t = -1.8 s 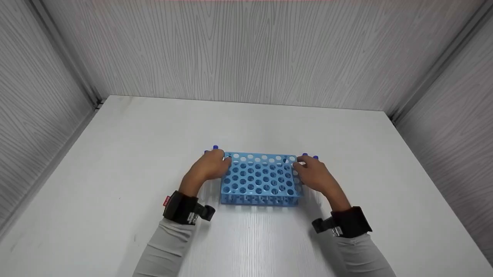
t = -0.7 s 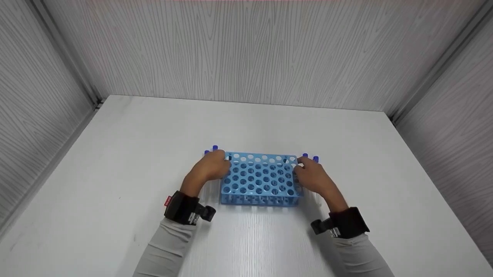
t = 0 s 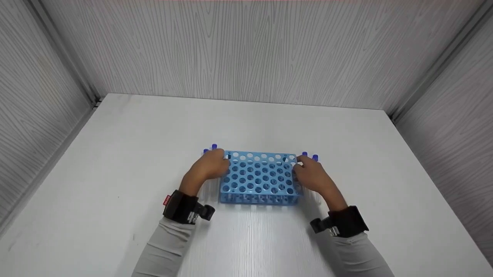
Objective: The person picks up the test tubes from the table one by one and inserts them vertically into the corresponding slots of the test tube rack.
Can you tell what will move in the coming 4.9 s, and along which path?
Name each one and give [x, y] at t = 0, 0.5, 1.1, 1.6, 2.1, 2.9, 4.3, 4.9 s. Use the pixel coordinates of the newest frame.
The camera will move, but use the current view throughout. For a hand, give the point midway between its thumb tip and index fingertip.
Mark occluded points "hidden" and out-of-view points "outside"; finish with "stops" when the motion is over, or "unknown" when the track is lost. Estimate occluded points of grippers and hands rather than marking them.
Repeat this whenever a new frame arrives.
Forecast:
clear test tube with blue cap: [315, 158] [315, 158] [315, 158] [315, 158] [315, 158] [315, 158] [315, 158] [316, 176]
right hand: [293, 159] [293, 156] [304, 147] [315, 145] [316, 151] [314, 159] [313, 165] [315, 167]

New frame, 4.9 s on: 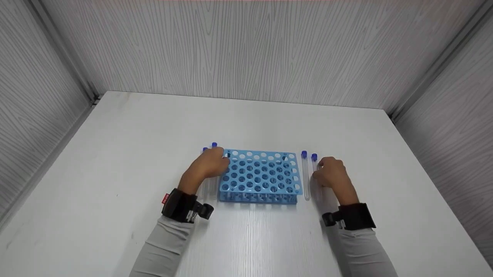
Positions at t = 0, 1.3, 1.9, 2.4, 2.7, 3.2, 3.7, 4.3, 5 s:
clear test tube with blue cap: [316, 175] [316, 175] [317, 171] [316, 161] [314, 158] [313, 157] [311, 154] [309, 148] [307, 143]
right hand: [314, 166] [314, 168] [314, 164] [313, 155] [311, 151] [310, 150] [308, 146] [306, 142] [305, 141]

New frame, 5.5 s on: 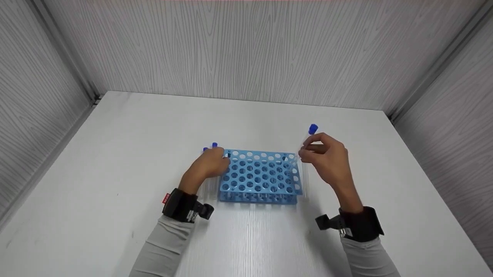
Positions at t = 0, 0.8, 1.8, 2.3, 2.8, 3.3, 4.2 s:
clear test tube with blue cap: [303, 147] [295, 157] [293, 161] stops
right hand: [299, 144] [291, 155] [289, 158] stops

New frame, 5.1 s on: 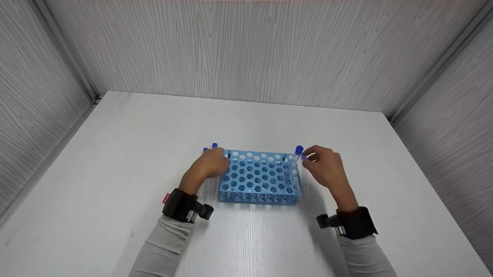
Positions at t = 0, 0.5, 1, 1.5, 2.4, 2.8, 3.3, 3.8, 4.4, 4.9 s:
right hand: [301, 154] [303, 157] [303, 160] [303, 163] [302, 166] [302, 167] [304, 167] stops

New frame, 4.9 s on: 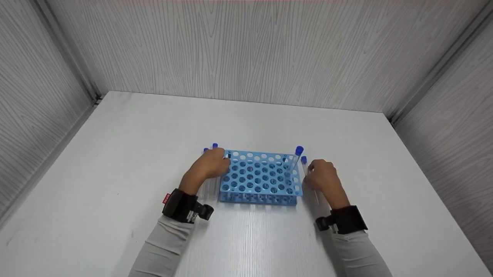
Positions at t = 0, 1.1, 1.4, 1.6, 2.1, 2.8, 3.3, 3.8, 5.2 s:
clear test tube with blue cap: [310, 175] [311, 169] [311, 168] [311, 166] [311, 164] [312, 161] [310, 157] [309, 154] [306, 153]
right hand: [306, 170] [307, 163] [307, 162] [307, 161] [307, 160] [307, 155] [307, 149] stops

